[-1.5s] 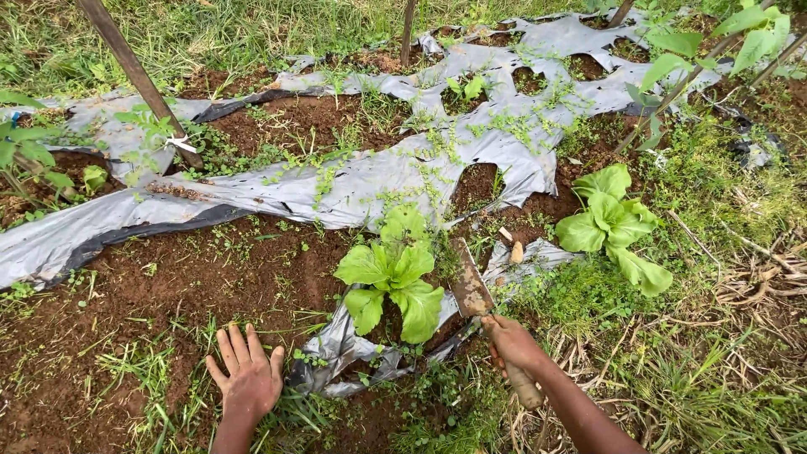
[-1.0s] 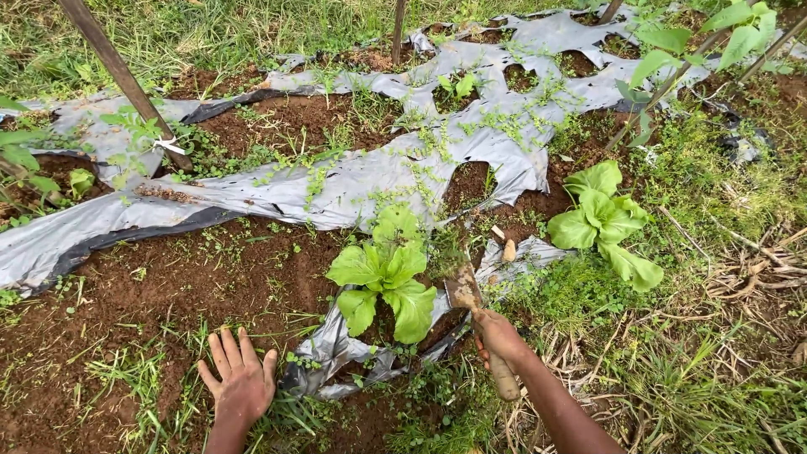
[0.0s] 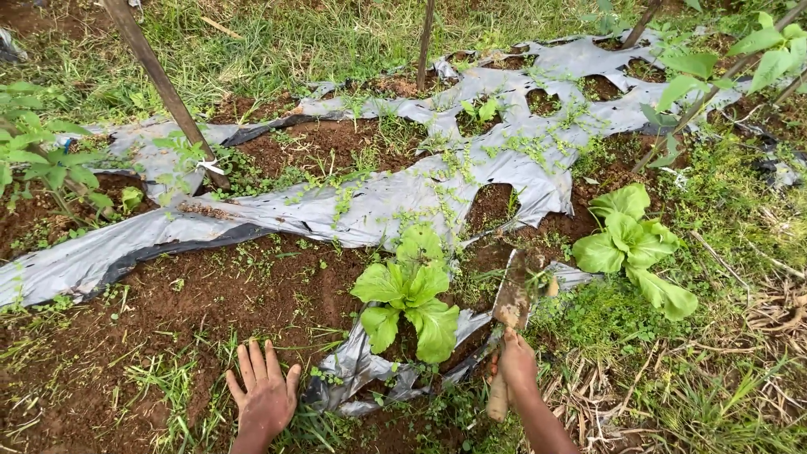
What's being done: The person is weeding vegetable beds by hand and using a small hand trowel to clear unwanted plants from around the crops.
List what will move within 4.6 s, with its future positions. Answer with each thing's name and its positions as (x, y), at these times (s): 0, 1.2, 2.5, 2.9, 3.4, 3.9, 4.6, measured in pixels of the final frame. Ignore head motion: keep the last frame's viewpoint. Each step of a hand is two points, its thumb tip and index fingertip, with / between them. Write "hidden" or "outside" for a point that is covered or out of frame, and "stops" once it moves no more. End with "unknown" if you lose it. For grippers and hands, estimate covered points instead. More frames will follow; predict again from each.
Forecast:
wooden-handled hand trowel: (508, 328) (500, 330) (564, 426) hidden hidden hidden hidden
bunch of small green weeds: hidden hidden hidden hidden hidden (448, 204) (456, 185)
right hand: (509, 339)/(506, 336) (505, 342)/(493, 339) (571, 435)/(575, 443) (530, 365)/(519, 362) (456, 213)/(454, 204) (453, 208)/(449, 209) (460, 195)/(456, 192)

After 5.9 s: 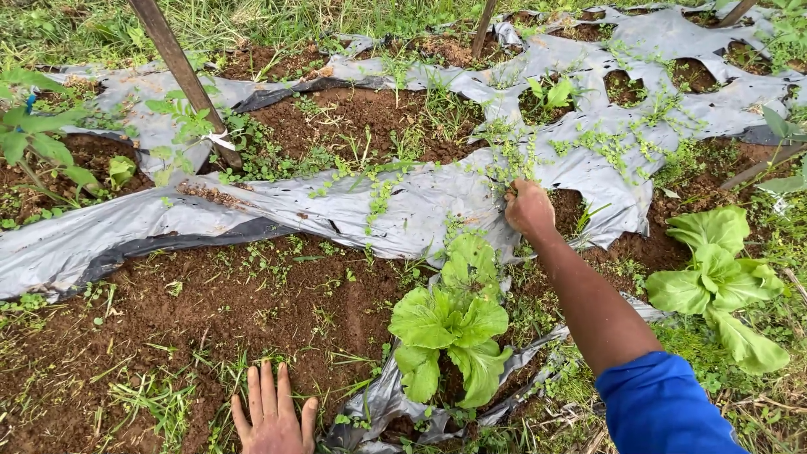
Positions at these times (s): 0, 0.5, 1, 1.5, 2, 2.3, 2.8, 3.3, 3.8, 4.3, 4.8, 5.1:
bunch of small green weeds: (507, 184) (531, 179) (531, 219) (534, 241) (524, 262) (519, 261) (527, 264) (513, 218) (468, 224) (480, 214) (493, 201) (465, 227)
left hand: (316, 398)/(282, 363) (315, 398)/(281, 364) (317, 399)/(282, 363) (318, 405)/(286, 367) (321, 392)/(294, 359) (351, 347)/(335, 303) (398, 313)/(387, 278) (395, 313)/(384, 282) (393, 310)/(383, 282) (393, 310)/(384, 281) (391, 309)/(382, 281) (391, 295)/(378, 268)
right hand: (507, 195)/(513, 199) (534, 187)/(532, 175) (528, 231)/(538, 210) (533, 255)/(535, 264) (509, 275)/(527, 250) (510, 264)/(506, 253) (520, 267)/(509, 258) (511, 231)/(507, 225) (468, 234)/(467, 225) (481, 226)/(484, 201) (484, 218)/(488, 210) (464, 234)/(449, 220)

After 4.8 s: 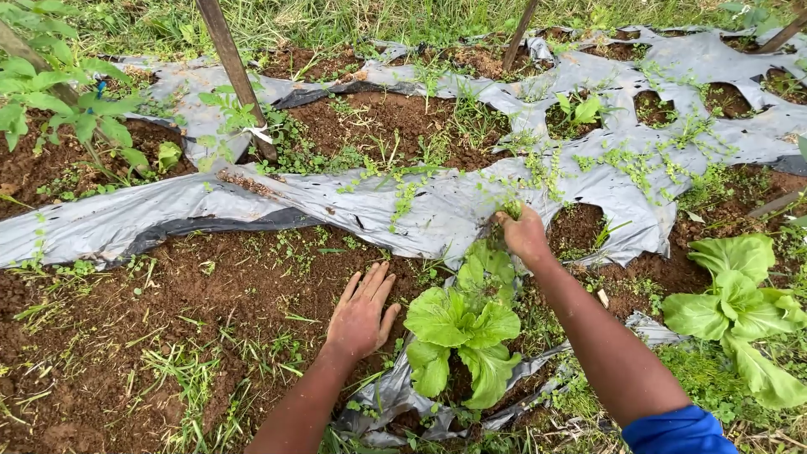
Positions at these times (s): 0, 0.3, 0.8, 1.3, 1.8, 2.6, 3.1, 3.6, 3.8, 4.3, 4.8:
bunch of small green weeds: (507, 209) (477, 232) (454, 245) (451, 239) (452, 217) (418, 176) (486, 144) (434, 166) (456, 147) (437, 164) (441, 158)
left hand: (399, 305)/(393, 278) (400, 291)/(390, 264) (429, 275)/(423, 266) (426, 272)/(417, 276) (350, 241)/(351, 247) (355, 231)/(313, 223) stops
right hand: (497, 225)/(502, 218) (476, 239)/(463, 224) (454, 251)/(438, 236) (452, 244)/(437, 236) (446, 226)/(438, 209) (417, 180)/(419, 178) (479, 143)/(474, 139) (439, 179)/(438, 171) (445, 147)/(471, 146) (433, 169)/(441, 168) (440, 169)/(448, 159)

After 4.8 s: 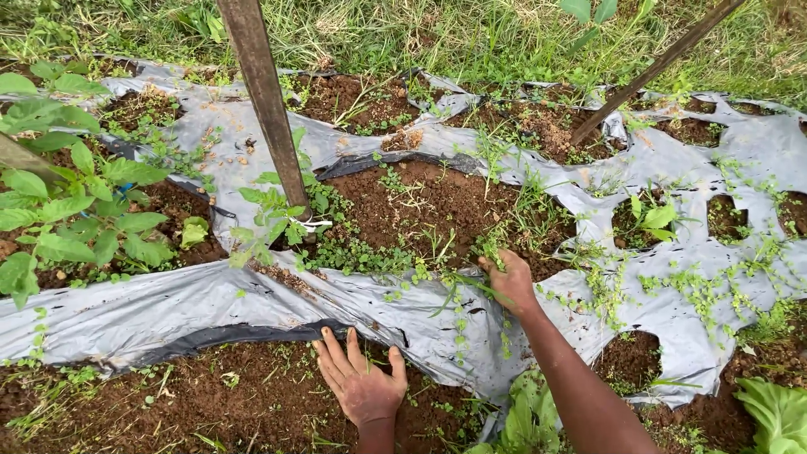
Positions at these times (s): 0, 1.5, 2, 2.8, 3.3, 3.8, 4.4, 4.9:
bunch of small green weeds: (488, 250) (435, 253) (436, 258) (489, 240) (380, 261) (382, 232) (355, 262) (325, 263)
right hand: (486, 264)/(495, 249) (420, 256)/(450, 273) (427, 262)/(440, 279) (484, 223)/(484, 240) (375, 271)/(384, 255) (372, 240)/(376, 217) (358, 269)/(350, 251) (339, 279)/(311, 252)

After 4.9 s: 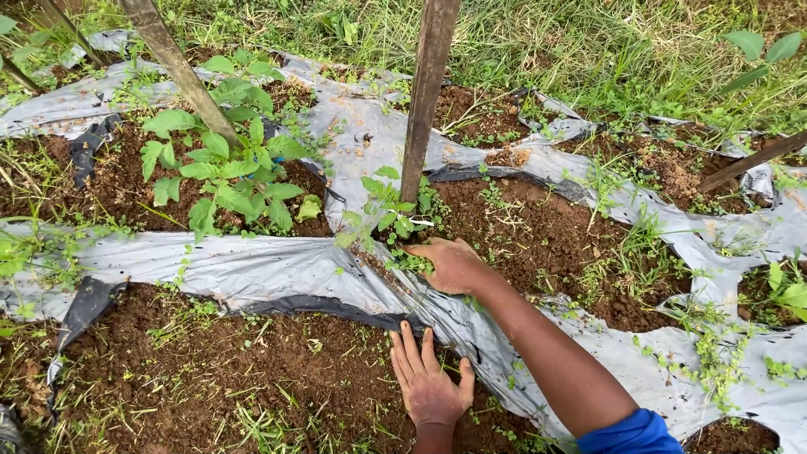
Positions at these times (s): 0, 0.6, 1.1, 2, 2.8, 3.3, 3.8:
bunch of small green weeds: (414, 261) (464, 233) (437, 216) (493, 198) (440, 262) (464, 239) (471, 257)
right hand: (424, 279)/(403, 248) (452, 237)/(457, 243) (448, 227)/(436, 207) (487, 213)/(489, 187) (447, 274)/(421, 248) (454, 247)/(450, 244) (472, 269)/(451, 249)

